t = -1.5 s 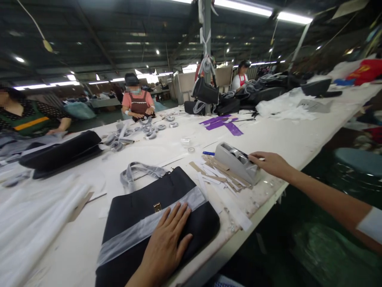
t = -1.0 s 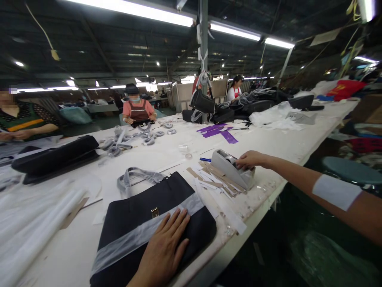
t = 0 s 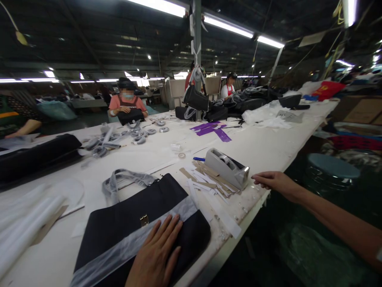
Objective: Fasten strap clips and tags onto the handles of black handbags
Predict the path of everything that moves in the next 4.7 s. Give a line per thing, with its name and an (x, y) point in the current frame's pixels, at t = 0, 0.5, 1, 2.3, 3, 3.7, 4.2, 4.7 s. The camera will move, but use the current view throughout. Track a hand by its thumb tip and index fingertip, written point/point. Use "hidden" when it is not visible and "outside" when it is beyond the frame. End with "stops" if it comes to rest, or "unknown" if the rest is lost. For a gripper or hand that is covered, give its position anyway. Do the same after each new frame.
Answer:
right hand: (253, 178)/(251, 180) (210, 210)/(209, 210) (181, 212)/(187, 206) (194, 201)/(190, 191) (239, 162)/(241, 167) (255, 163)/(253, 164) (234, 159)/(229, 158) (222, 152)/(224, 154)

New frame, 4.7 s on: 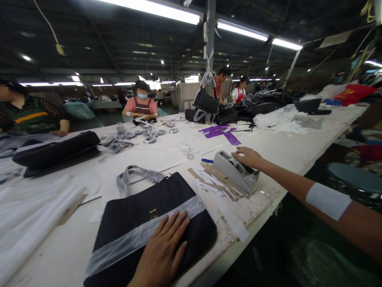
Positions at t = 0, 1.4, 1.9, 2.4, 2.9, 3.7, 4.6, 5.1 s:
right hand: (232, 154)/(233, 156) (256, 158)/(252, 161) (267, 169)/(266, 173) (276, 190)/(272, 190) (262, 177)/(258, 178) (271, 188)/(274, 191) (245, 165)/(245, 171) (261, 161)/(257, 167)

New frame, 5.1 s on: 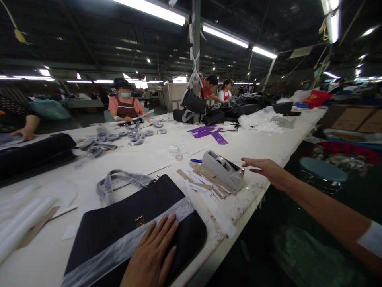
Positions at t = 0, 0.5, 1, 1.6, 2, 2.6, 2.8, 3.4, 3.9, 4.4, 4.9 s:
black handbag: (137, 231) (137, 231) (137, 231) (137, 231) (137, 231) (137, 231) (137, 231) (137, 231) (137, 228) (138, 218) (136, 205)
left hand: (174, 249)/(180, 224) (173, 249)/(179, 224) (174, 251)/(179, 224) (174, 252)/(179, 225) (174, 252)/(179, 224) (173, 253)/(176, 225) (167, 260)/(175, 234) (89, 192)/(78, 192) (114, 182)/(108, 179) (114, 168)/(114, 173) (124, 168)/(128, 166)
right hand: (244, 159)/(241, 164) (248, 179)/(247, 181) (190, 213)/(196, 216) (190, 204)/(202, 200) (191, 211)/(187, 196) (102, 199)/(97, 194) (108, 187)/(107, 186) (114, 188)/(108, 188) (121, 179)/(115, 177) (126, 170)/(124, 167) (118, 175)/(115, 175)

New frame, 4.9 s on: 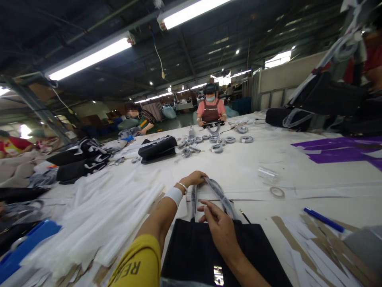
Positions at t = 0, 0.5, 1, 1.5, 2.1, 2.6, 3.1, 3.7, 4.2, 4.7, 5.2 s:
black handbag: (218, 255) (219, 261) (232, 263) outside outside (211, 253) (204, 228) (201, 227) (206, 264) (200, 283) (209, 272)
coiled strap wrapped in plastic: hidden hidden hidden hidden hidden (216, 149) (216, 149) (225, 155) (233, 186) (216, 190) (223, 191)
left hand: (206, 182)/(209, 179) (212, 175)/(209, 179) (209, 165)/(214, 160) (222, 168)/(229, 152) (217, 165)/(217, 155) (220, 192)/(221, 182) (222, 196)/(223, 184) (220, 195)/(221, 183) (213, 188)/(212, 178) (207, 187)/(211, 179) (213, 190)/(216, 182)
right hand: (205, 207)/(201, 201) (203, 208)/(198, 204) (210, 203)/(206, 196) (226, 198)/(221, 182) (238, 194)/(222, 196) (231, 193)/(221, 196) (212, 158)/(213, 151) (227, 163)/(226, 161) (228, 177)/(235, 187) (206, 191)/(209, 198) (213, 191)/(211, 189)

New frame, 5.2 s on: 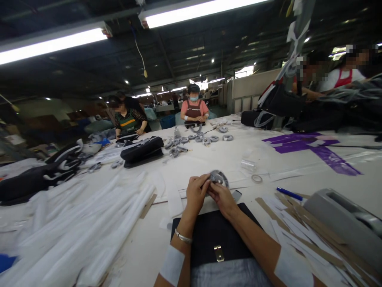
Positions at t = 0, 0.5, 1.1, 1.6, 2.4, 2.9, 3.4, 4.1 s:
black handbag: (219, 249) (219, 249) (219, 249) (219, 249) (224, 251) (226, 254) (231, 265) (229, 268)
right hand: (210, 182)/(207, 181) (213, 180)/(209, 182) (215, 179)/(211, 183) (214, 181)/(211, 182) (214, 179)/(208, 183) (267, 192)/(269, 192) (287, 232)/(290, 229) (280, 240)/(284, 243)

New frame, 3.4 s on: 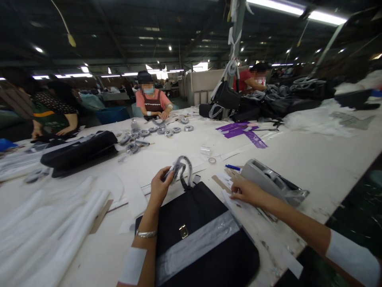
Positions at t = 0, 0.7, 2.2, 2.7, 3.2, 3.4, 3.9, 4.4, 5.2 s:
black handbag: (194, 237) (193, 239) (192, 237) (186, 227) (169, 209) (171, 209) (182, 221) (184, 227) (177, 215)
brown and white paper strip: (221, 184) (221, 185) (203, 175) (171, 165) (174, 166) (176, 168) (178, 171) stops
left hand: (173, 172)/(172, 168) (174, 173)/(173, 169) (172, 171)/(171, 167) (171, 170)/(172, 166) (175, 172)/(178, 169) (177, 173)/(174, 165) (174, 172)/(175, 168) (176, 174)/(176, 169) (178, 174)/(181, 170)
right hand: (231, 195)/(233, 192) (227, 202)/(230, 203) (206, 179)/(206, 181) (175, 170)/(174, 172) (180, 172)/(177, 173) unknown

